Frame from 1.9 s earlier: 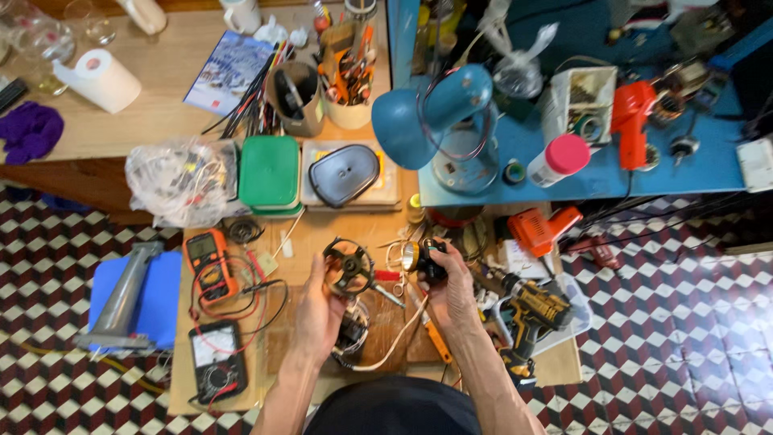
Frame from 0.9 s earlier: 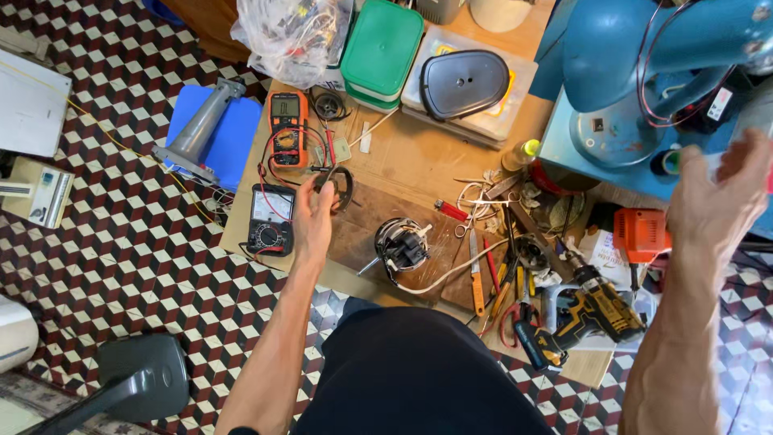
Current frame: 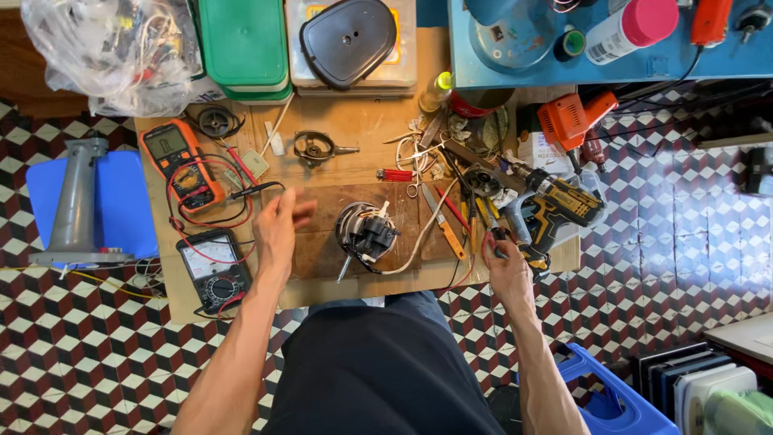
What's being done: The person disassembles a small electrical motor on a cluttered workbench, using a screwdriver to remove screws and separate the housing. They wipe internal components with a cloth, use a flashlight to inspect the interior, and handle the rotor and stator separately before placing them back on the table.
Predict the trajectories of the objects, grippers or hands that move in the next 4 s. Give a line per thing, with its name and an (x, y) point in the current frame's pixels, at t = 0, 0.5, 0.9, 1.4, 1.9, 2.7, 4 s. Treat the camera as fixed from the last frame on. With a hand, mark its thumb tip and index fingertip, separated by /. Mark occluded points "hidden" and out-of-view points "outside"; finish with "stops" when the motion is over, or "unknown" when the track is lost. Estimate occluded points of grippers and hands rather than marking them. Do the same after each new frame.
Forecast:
yellow and black cordless drill: (556, 205) (549, 210) (581, 217) (543, 245) (571, 223) (549, 204) (568, 206)
left hand: (288, 198)/(298, 195) (362, 281)/(318, 224) (335, 269)/(312, 233) (330, 255)/(326, 236) (364, 274)/(330, 204) (364, 274)/(331, 205) (359, 266)/(327, 199)
right hand: (493, 254)/(497, 244) (523, 226)/(533, 222) (546, 238)/(561, 230) (512, 257)/(522, 251) (554, 226)/(550, 223) (535, 213)/(542, 202) (551, 216)/(572, 221)

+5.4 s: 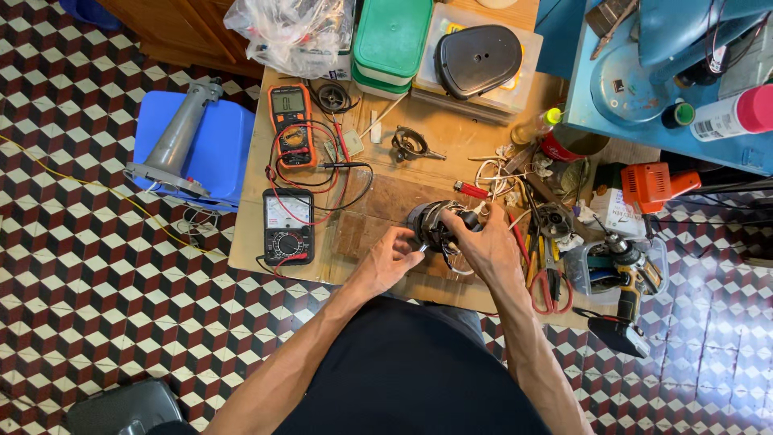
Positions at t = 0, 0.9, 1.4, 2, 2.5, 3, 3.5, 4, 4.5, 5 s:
electric motor with copper windings and shaft: (449, 228) (468, 234) (520, 245) (500, 243) (503, 238) (504, 239) (503, 245) stops
silver metal motor end cover: hidden (443, 231) (498, 230) (484, 215) (496, 214) (497, 212) (496, 220) stops
left hand: (420, 256)/(407, 234) (440, 271)/(442, 272) (481, 236)/(469, 248) (494, 215)/(485, 195) (509, 215)/(492, 197) (513, 191)/(500, 202) (512, 244)/(499, 207) (516, 253)/(500, 216) stops
right hand: (444, 212)/(489, 202) (474, 230)/(498, 243) (546, 255)/(539, 235) (555, 241)/(534, 212) (497, 243)/(499, 214) (496, 235)/(498, 224) (498, 248)/(504, 222) (506, 264)/(509, 221) stops

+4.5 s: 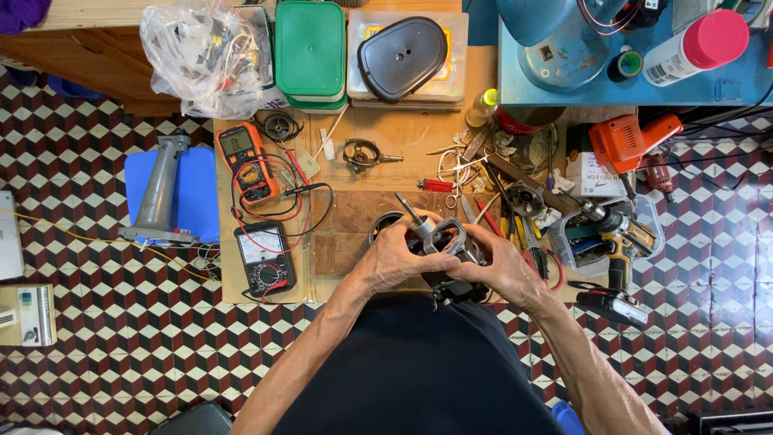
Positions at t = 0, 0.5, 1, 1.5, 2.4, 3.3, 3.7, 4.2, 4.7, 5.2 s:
electric motor with copper windings and shaft: (455, 262) (453, 261) (458, 266) (459, 266) (453, 264) (451, 256) (446, 253) stops
silver metal motor end cover: (440, 239) (437, 238) (443, 246) (443, 244) (427, 244) (425, 238) stops
left hand: (451, 266)/(439, 227) (451, 265)/(439, 226) (459, 273)/(450, 235) (451, 266)/(442, 231) (430, 254)/(437, 230) (437, 259)/(431, 232) stops
right hand: (452, 275)/(454, 233) (451, 275)/(457, 230) (461, 285)/(464, 239) (458, 280)/(463, 241) (473, 221)/(458, 237) (478, 237)/(475, 233) (464, 243)/(467, 238) stops

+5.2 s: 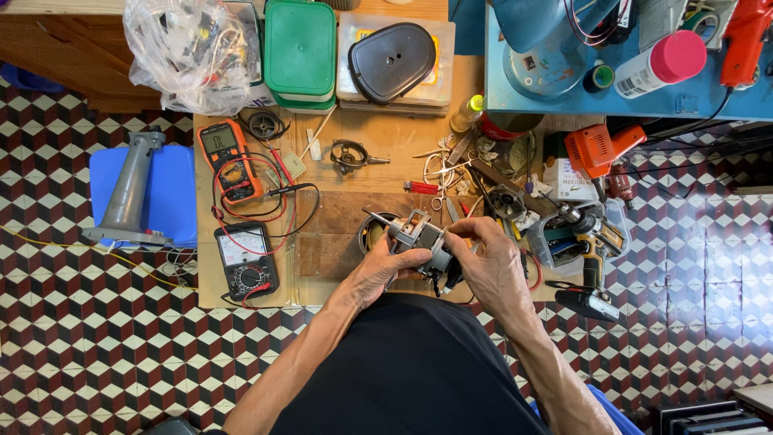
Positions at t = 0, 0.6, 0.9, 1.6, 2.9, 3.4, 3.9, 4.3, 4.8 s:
electric motor with copper windings and shaft: (434, 245) (431, 245) (429, 246) (428, 252) (443, 270) (444, 269) (441, 270) (441, 265) (448, 273)
silver metal motor end cover: (409, 230) (407, 229) (406, 231) (398, 235) (404, 233) (396, 225) (387, 221) (379, 213) (330, 198)
left hand: (424, 256)/(418, 228) (420, 253)/(415, 230) (418, 255)/(413, 231) (411, 261)/(402, 226) (401, 246)/(403, 223) (395, 236)/(395, 228) (389, 234)/(384, 214) (379, 223)/(369, 197) (295, 193)/(335, 191)
right hand: (451, 238)/(454, 232) (448, 237)/(450, 233) (445, 238)/(446, 231) (446, 229)/(451, 219) (440, 256)/(440, 242) (440, 260)/(449, 242) (438, 264)/(446, 241) (441, 259)/(447, 239) (449, 258)/(444, 251)

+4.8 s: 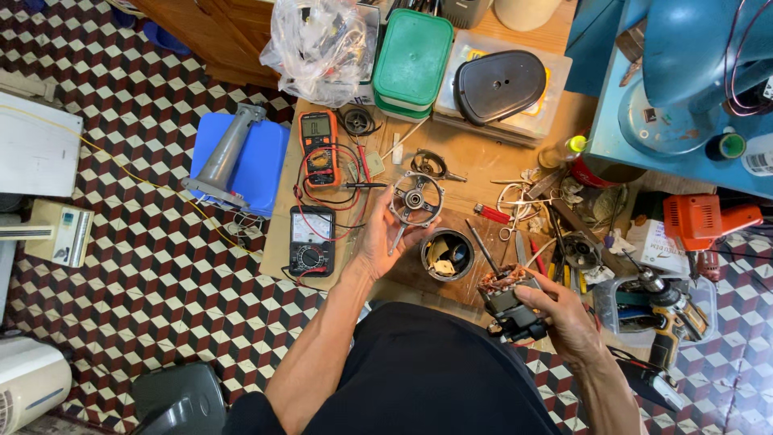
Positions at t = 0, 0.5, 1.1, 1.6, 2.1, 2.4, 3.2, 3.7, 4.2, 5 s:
electric motor with copper windings and shaft: (512, 302) (527, 299) (534, 292) (525, 286) (524, 284) (522, 285) (518, 285) stops
silver metal motor end cover: (415, 199) (419, 192) (419, 225) (414, 226) (421, 212) (423, 209) (415, 219) (420, 216) (425, 201) (428, 199)
left hand: (387, 186)/(421, 193) (391, 185)/(420, 193) (389, 218)/(399, 230) (385, 223)/(392, 232) (397, 216)/(400, 223) (398, 212)/(401, 219) (399, 225)/(382, 215) (401, 219)/(392, 209) (403, 209)/(395, 204) (406, 215)/(396, 203)
right hand: (521, 289)/(510, 279) (552, 294)/(540, 294) (551, 293)/(549, 271) (543, 285)/(538, 263) (540, 283)/(534, 261) (537, 285)/(535, 263) (530, 285)/(528, 263) (533, 284)/(528, 263) (530, 283)/(528, 261) (537, 292)/(526, 262)

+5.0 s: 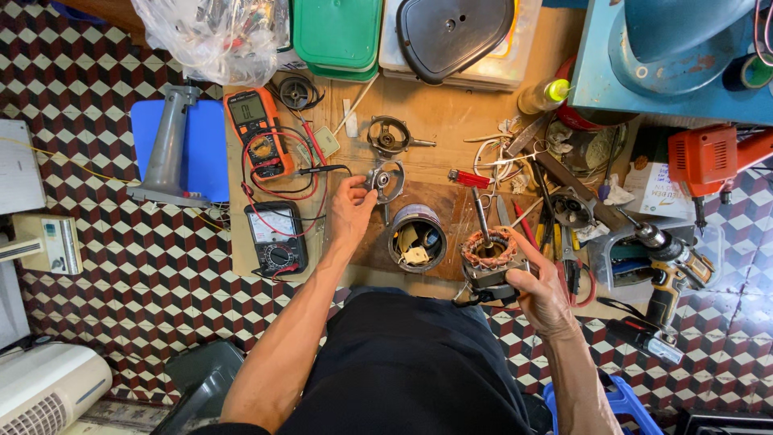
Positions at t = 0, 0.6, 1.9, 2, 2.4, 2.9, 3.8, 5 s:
electric motor with copper windings and shaft: (493, 266) (486, 258) (487, 259) (484, 256) (481, 246) (491, 252) (511, 280) (486, 283)
silver metal motor end cover: (385, 181) (378, 192) (385, 198) (395, 197) stops
left hand: (374, 193)/(362, 180) (368, 202)/(355, 191) (364, 201)/(355, 184) (367, 201)/(352, 181) (383, 206)/(367, 184) (469, 247)/(463, 225) (484, 283)/(474, 232) (508, 325)/(474, 254)
right hand: (512, 275)/(507, 232) (501, 267)/(502, 225) (499, 256)/(499, 236) (498, 255)/(497, 235) (492, 238)/(500, 228) (505, 247)/(503, 227) (532, 289)/(528, 251) (501, 305)/(487, 246)

